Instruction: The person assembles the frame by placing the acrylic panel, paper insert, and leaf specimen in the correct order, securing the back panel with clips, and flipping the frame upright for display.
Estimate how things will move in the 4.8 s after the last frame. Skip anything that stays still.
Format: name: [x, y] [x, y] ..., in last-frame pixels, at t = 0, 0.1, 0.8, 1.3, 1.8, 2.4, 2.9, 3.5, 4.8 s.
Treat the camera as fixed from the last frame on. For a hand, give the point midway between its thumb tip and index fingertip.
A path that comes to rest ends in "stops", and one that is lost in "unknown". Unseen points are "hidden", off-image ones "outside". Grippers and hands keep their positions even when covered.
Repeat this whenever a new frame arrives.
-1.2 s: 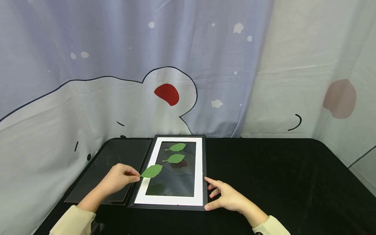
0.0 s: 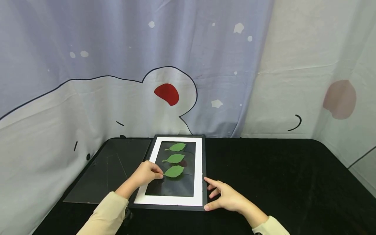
left hand: [161, 175] [161, 175] [162, 175] [162, 175] [159, 170] [143, 167] [122, 165] [93, 171] [73, 182]

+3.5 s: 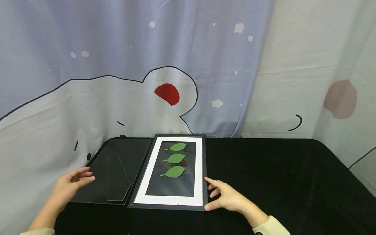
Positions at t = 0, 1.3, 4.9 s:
left hand: [93, 172] [73, 182] [75, 182]

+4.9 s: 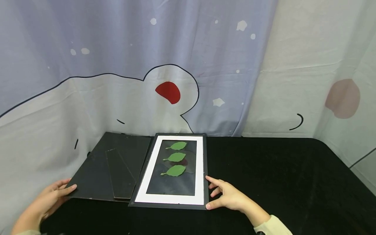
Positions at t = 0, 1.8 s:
black back panel with stand: [112, 165] [116, 155]
left hand: [75, 181] [79, 170]

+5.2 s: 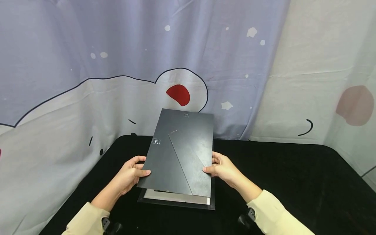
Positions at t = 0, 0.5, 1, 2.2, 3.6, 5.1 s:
black back panel with stand: [181, 151] [180, 151] [181, 154] [182, 161] [182, 165] [183, 167]
left hand: [149, 166] [149, 167] [151, 168] [153, 175] stops
right hand: [202, 161] [201, 162] [203, 163] [204, 168] [205, 171] [205, 171]

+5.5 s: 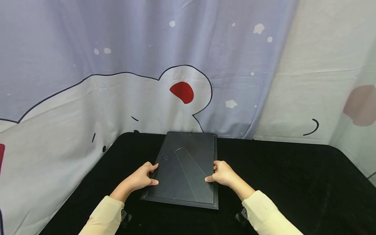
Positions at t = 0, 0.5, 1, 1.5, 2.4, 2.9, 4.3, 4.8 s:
black back panel with stand: [186, 165] [185, 165] [186, 166] [186, 166] [186, 166] [185, 166] [203, 174] [217, 185]
black picture frame with white mat: [186, 168] [186, 168] [186, 168] [186, 168] [186, 168] [185, 167] [203, 175] [217, 186]
left hand: [157, 172] [157, 172] [157, 172] [157, 172] [156, 169] [158, 172] [173, 180] [185, 192]
right hand: [208, 170] [208, 170] [208, 172] [207, 172] [209, 169] [210, 171] [228, 180] [247, 192]

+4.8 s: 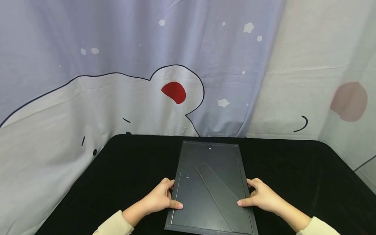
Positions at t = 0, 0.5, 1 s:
black back panel with stand: [211, 185] [219, 193] [221, 195]
black picture frame with white mat: [211, 186] [219, 193] [221, 196]
left hand: [180, 193] [186, 203] [188, 207]
right hand: [240, 190] [252, 199] [254, 201]

